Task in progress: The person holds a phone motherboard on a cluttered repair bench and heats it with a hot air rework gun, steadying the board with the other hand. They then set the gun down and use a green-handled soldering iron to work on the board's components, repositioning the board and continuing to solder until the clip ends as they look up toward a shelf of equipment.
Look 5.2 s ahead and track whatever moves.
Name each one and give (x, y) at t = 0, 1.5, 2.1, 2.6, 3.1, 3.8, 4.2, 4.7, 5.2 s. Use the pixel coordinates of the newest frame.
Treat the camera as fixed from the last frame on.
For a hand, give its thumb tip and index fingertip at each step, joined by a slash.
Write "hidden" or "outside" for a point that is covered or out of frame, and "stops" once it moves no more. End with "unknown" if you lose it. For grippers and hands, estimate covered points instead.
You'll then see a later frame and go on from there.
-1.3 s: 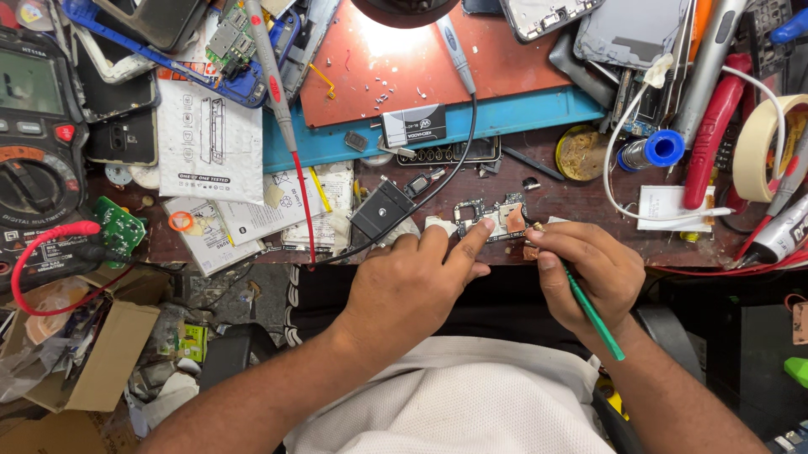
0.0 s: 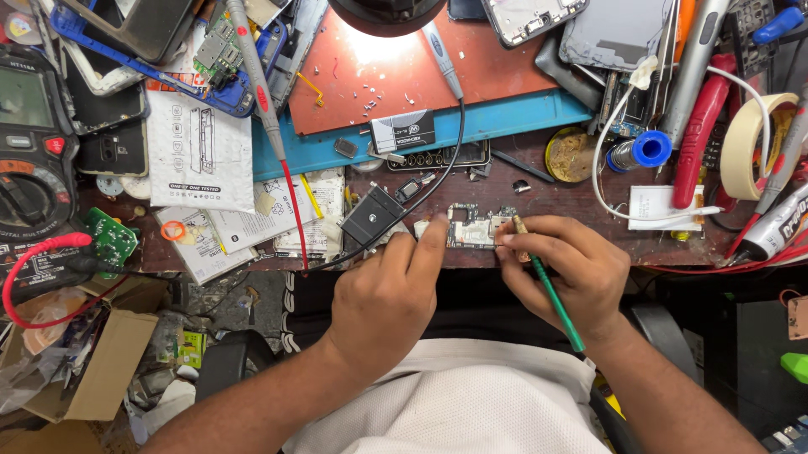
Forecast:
phone motherboard: (482, 228) (497, 246) (487, 243) (484, 228) stops
green-handled tool: (548, 285) (602, 285) (565, 288) (559, 286) (591, 280) (596, 281) (584, 274) (581, 273) (562, 267)
left hand: (421, 251)/(435, 220) (455, 262)/(459, 250) (459, 276)/(454, 259) (467, 291)/(461, 285) (453, 313)/(432, 330) (465, 342)/(433, 362) (463, 316)/(456, 321) (482, 328)/(498, 301) (467, 324)/(463, 319)
right hand: (502, 246)/(510, 237) (561, 238)/(562, 209) (525, 245)/(524, 230) (513, 247)/(531, 227) (558, 232)/(564, 214) (566, 239)/(565, 214) (535, 237)/(549, 231) (531, 243)/(547, 237) (506, 253)/(541, 244)

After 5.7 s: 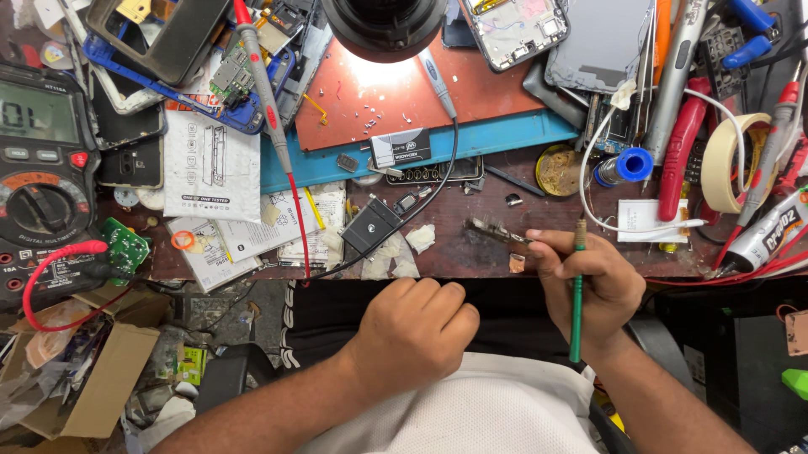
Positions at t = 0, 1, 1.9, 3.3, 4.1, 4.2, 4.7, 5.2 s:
phone motherboard: (496, 232) (478, 240) stops
green-handled tool: (578, 290) (549, 269) (581, 277) (590, 294) (565, 288) stops
left hand: (457, 323)/(452, 326) (476, 264)/(449, 209) (426, 259)/(414, 239) (445, 261)/(446, 219) (460, 275)/(445, 223) stops
right hand: (537, 249)/(563, 263) (498, 266)/(529, 250) (560, 243)/(550, 236) (588, 274)/(556, 244) (535, 255)/(539, 240) stops

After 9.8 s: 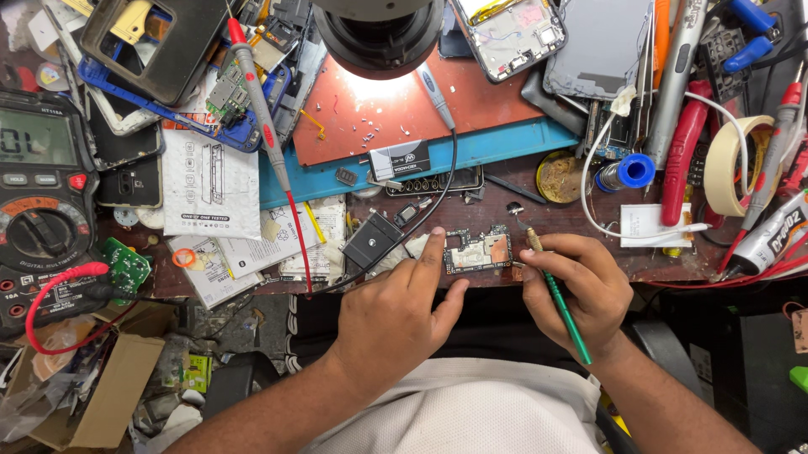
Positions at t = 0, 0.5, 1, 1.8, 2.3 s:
right hand: (528, 264)/(530, 251) (527, 266)/(529, 251) (524, 266)/(527, 252) (533, 204)/(537, 182) (497, 210)/(503, 194)

